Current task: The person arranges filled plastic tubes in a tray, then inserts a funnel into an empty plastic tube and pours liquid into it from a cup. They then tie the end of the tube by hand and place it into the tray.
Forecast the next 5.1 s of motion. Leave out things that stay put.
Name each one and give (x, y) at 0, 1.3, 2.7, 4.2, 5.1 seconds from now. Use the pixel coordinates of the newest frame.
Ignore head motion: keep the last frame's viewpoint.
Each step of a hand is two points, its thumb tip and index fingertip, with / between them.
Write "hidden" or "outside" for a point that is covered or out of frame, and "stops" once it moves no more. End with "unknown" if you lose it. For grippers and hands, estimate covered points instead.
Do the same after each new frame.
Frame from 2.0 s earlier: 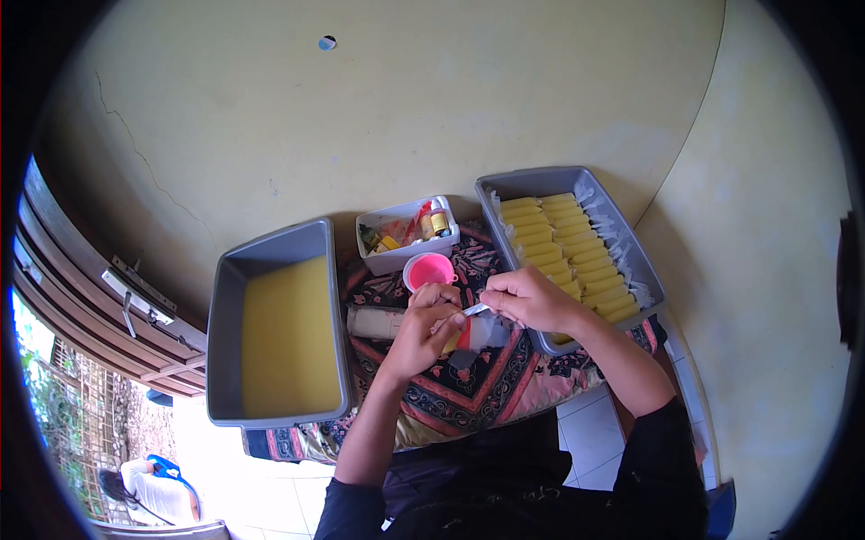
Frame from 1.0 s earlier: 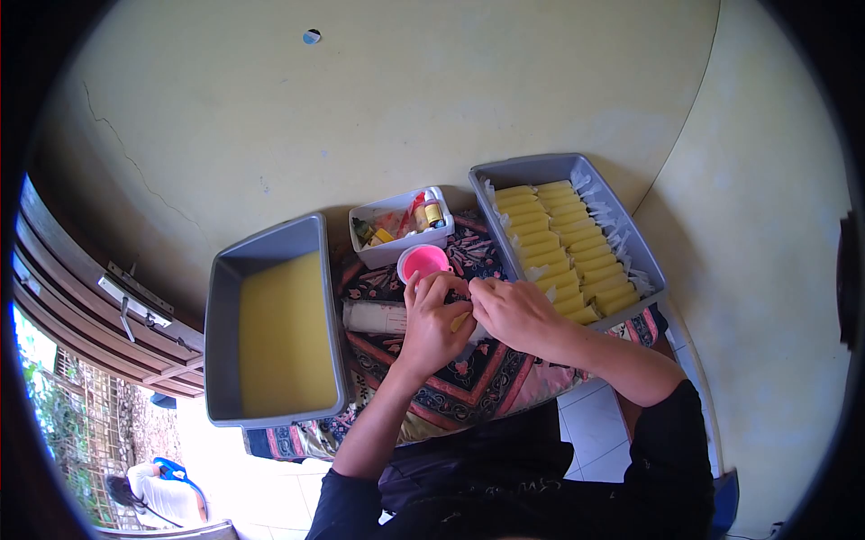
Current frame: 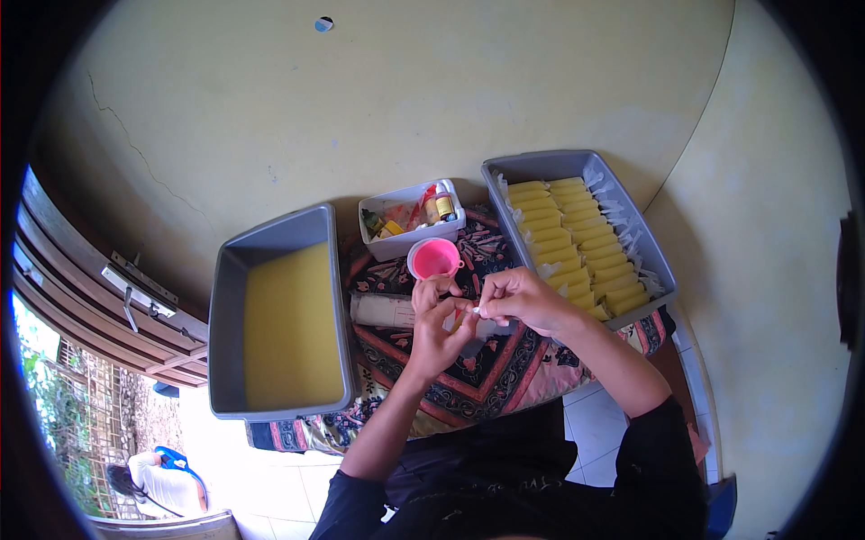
right hand: (482, 306)/(485, 311) (489, 312)/(492, 296) (473, 308)/(476, 313) (484, 288)/(488, 300) (494, 291)/(499, 303)

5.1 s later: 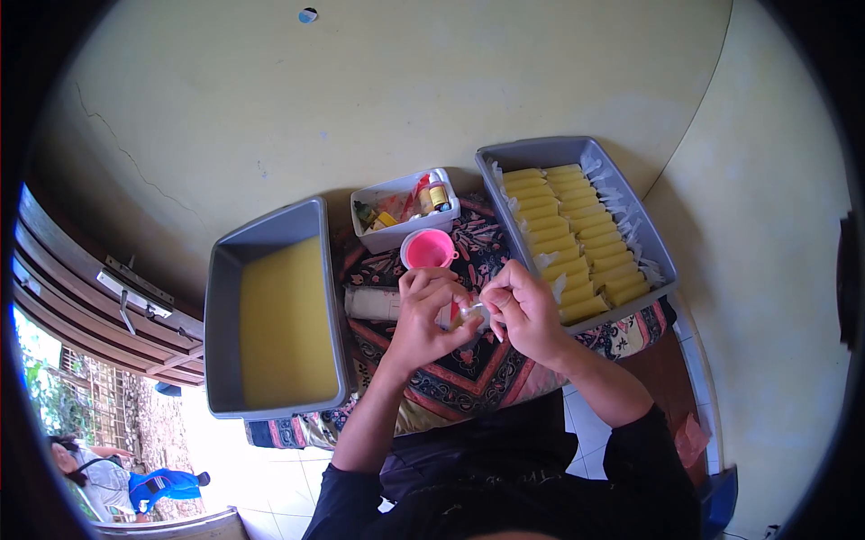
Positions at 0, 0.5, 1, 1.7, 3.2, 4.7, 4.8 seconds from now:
yellow filled plastic tube: (468, 320) (471, 329) (465, 335) (469, 325) (482, 295) (567, 265) (568, 260)
left hand: (475, 318)/(461, 304) (461, 312)/(450, 309) (466, 311)/(460, 306) (475, 305)/(473, 297) (479, 276)/(474, 255) (544, 276)/(535, 263) (544, 268)/(536, 256)
right hand: (488, 284)/(494, 296) (470, 297)/(474, 305) (476, 297)/(480, 305) (491, 260)/(495, 271) (521, 221)/(526, 193) (592, 268)/(596, 252) (589, 265)/(594, 248)

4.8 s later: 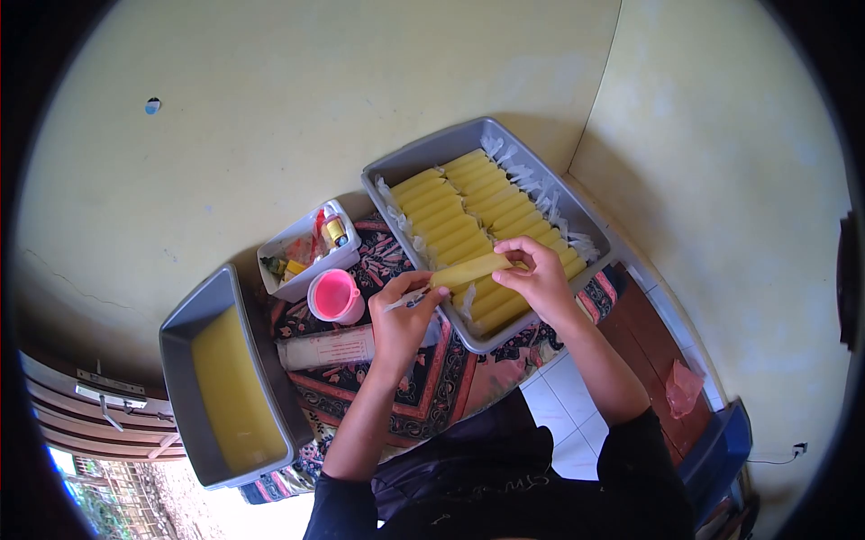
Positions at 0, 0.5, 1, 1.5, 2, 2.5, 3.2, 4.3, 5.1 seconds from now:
yellow filled plastic tube: (469, 270) (474, 174) (454, 144) (457, 150) stops
left hand: (442, 288)/(431, 276) (434, 185)/(413, 171) (432, 134)/(437, 139) (447, 162)/(444, 141) (439, 163)/(439, 153) (439, 168)/(438, 157) (445, 172)/(441, 150) (447, 159)/(443, 152) (444, 161)/(440, 158)
right hand: (496, 268)/(498, 247) (471, 193)/(465, 163) (472, 139)/(484, 120) (469, 139)/(472, 132) (474, 147)/(477, 140) (474, 154)/(475, 140) (475, 158)/(477, 138) stops

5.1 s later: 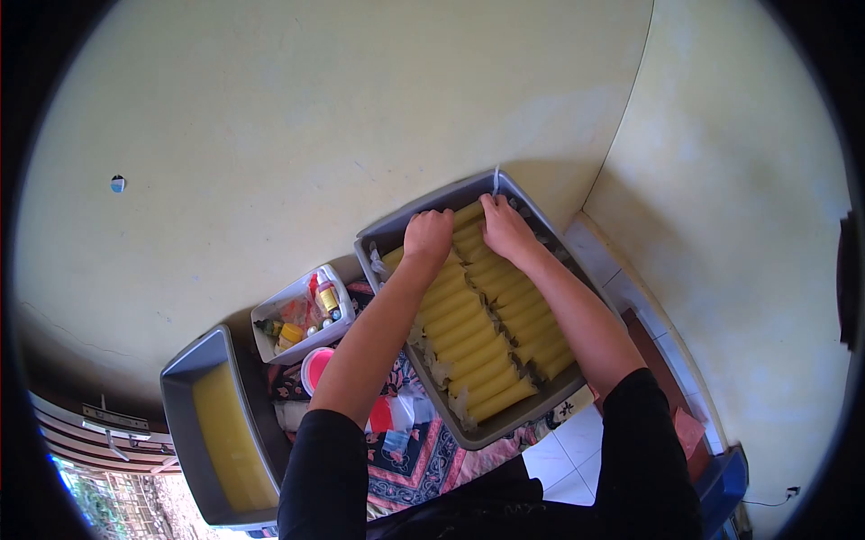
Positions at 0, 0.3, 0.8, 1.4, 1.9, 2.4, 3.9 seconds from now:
yellow filled plastic tube: (466, 213) (468, 212) (469, 213) (469, 214) (470, 213) (458, 222) (465, 233)
left hand: (447, 223)/(443, 219) (449, 223)/(445, 218) (453, 231)/(459, 211) (447, 230)/(456, 213) (441, 221)/(443, 217) (411, 254)/(410, 247) (443, 252)/(440, 233)
right hand: (485, 222)/(485, 199) (481, 220)/(485, 199) (480, 222)/(485, 196) (487, 219)/(486, 194) (494, 206)/(494, 196) (462, 215)/(465, 205) (488, 216)/(491, 208)

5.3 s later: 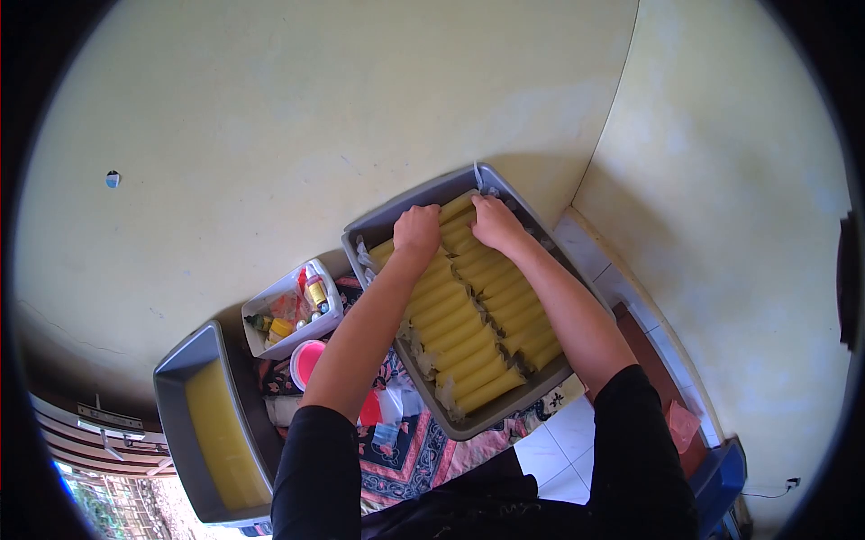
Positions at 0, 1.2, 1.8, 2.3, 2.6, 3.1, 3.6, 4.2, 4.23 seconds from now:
left hand: (434, 219)/(434, 213) (441, 222)/(434, 208) (440, 220)/(436, 212) (436, 219)/(434, 210) (438, 216)/(432, 211) (408, 268)/(402, 262) (338, 403)/(333, 391) (371, 443)/(366, 428) (372, 442)/(366, 426)
right hand: (475, 217)/(476, 201) (470, 222)/(476, 198) (471, 220)/(478, 198) (475, 215)/(480, 198) (476, 212)/(481, 200) (448, 253)/(461, 244) (364, 394)/(370, 376) (383, 431)/(377, 411) (386, 429)/(380, 408)

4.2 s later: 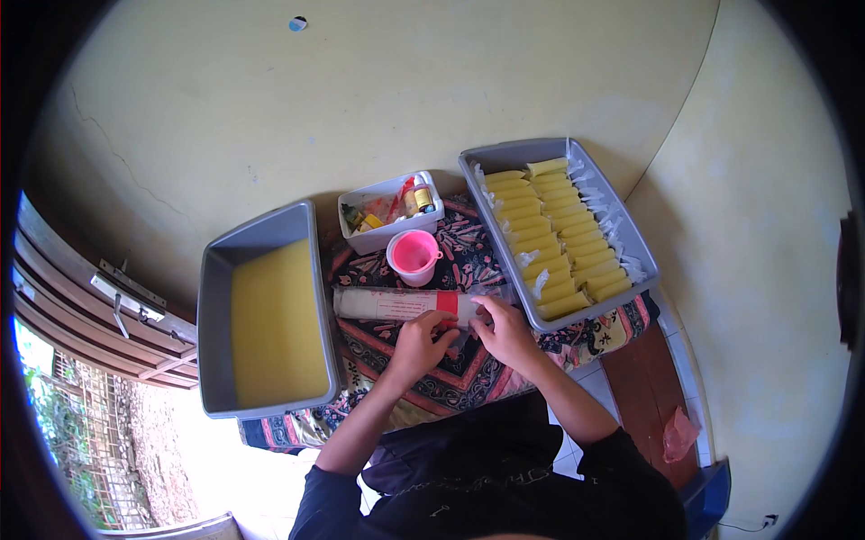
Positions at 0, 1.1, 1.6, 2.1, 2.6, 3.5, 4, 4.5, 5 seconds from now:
empty clear plastic tube: (458, 343) (454, 319) (441, 309) (432, 314) (425, 329) (411, 324) (404, 322) (399, 321) (397, 323)
left hand: (455, 331)/(453, 314) (445, 303)/(455, 303) (425, 298)/(427, 284) (427, 306)/(420, 291) (408, 302)/(413, 296) (395, 296)/(402, 294) (397, 291)/(402, 286) (393, 296)/(392, 292) (389, 295)/(388, 290)
right hand: (472, 319)/(473, 297) (466, 322)/(464, 310) (453, 342)/(447, 334) (453, 305)/(453, 303) (429, 298)/(429, 298) (415, 280)/(413, 270) (416, 277)/(414, 274) (430, 264)/(424, 260) (426, 254)/(426, 248)

